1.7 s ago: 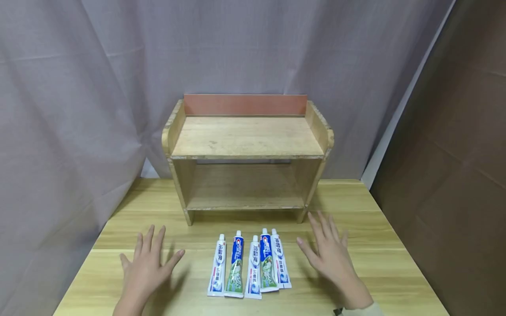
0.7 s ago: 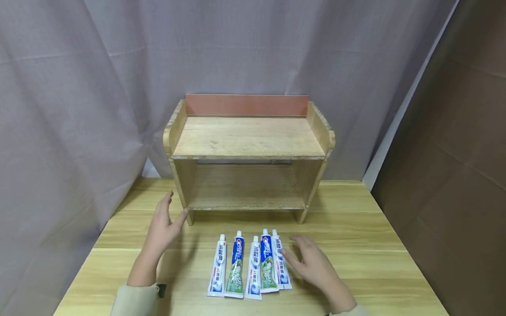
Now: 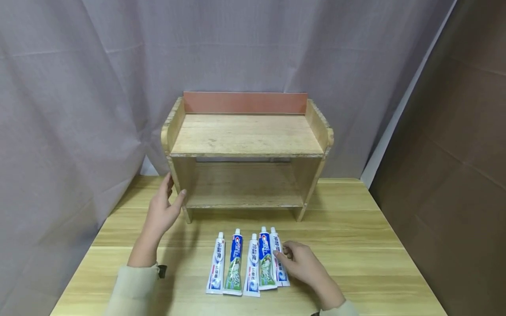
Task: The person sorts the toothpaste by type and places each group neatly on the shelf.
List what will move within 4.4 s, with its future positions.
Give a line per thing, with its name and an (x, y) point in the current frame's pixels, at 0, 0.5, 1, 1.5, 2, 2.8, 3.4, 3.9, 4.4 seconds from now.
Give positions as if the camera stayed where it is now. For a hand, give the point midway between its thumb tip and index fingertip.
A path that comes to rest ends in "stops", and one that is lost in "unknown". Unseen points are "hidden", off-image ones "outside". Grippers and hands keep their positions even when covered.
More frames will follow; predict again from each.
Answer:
white toothpaste tube: (279, 258) (279, 258) (279, 258) (279, 258) (278, 258) (279, 256) (280, 255) (281, 249) (282, 245)
right hand: (285, 251) (284, 248) (284, 250) (284, 251) (285, 252) (285, 249) (286, 248) (288, 243) (288, 239)

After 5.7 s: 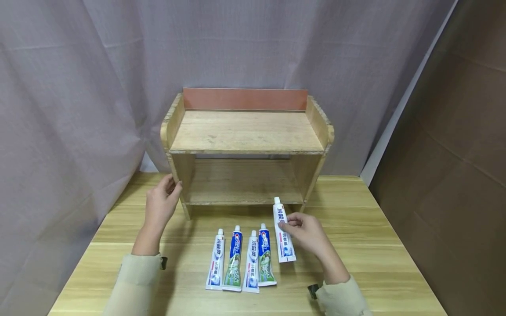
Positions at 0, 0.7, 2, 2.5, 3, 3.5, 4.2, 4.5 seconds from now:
white toothpaste tube: (282, 230) (283, 225) (281, 213) (282, 203) (283, 197) (283, 189) (281, 167) (282, 157)
right hand: (289, 223) (289, 218) (288, 207) (289, 197) (290, 192) (291, 184) (289, 162) (290, 151)

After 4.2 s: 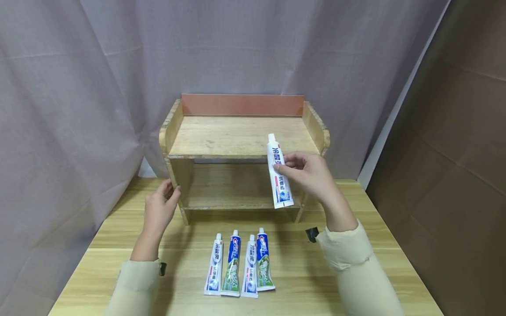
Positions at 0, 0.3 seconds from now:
white toothpaste tube: (278, 171) (279, 161)
right hand: (286, 166) (287, 155)

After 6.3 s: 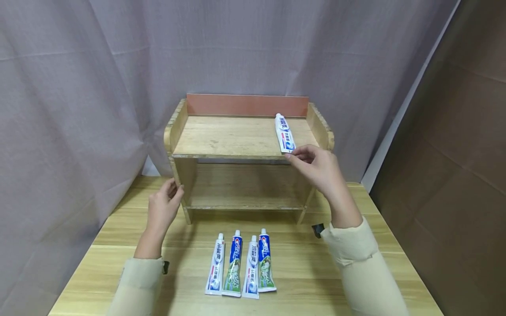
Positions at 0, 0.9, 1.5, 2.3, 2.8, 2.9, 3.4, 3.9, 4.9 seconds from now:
right hand: (298, 156) (292, 176) (290, 192) (286, 208) (284, 213) (283, 214) (281, 226) (278, 233) (277, 245)

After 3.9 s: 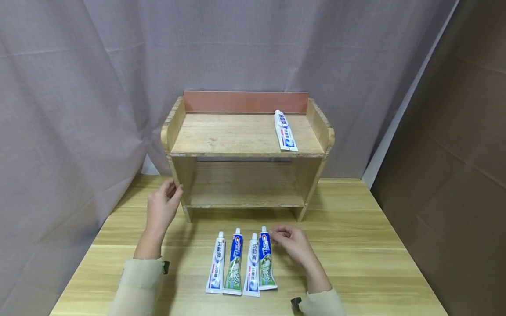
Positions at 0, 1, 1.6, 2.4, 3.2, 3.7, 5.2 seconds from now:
right hand: (279, 231) (277, 243) (274, 248) (273, 255) stops

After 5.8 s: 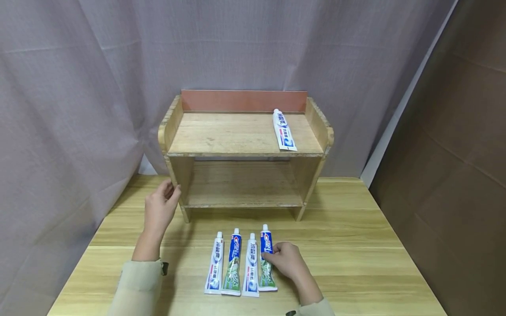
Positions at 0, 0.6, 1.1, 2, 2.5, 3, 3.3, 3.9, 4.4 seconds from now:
blue and green toothpaste tube: (267, 257) (268, 257) (268, 255) (269, 246) (268, 240) (269, 236) (269, 233) (268, 227) (268, 224)
right hand: (275, 256) (275, 255) (278, 253) (279, 246) (277, 239) (277, 235) (279, 233) (277, 227) (276, 224)

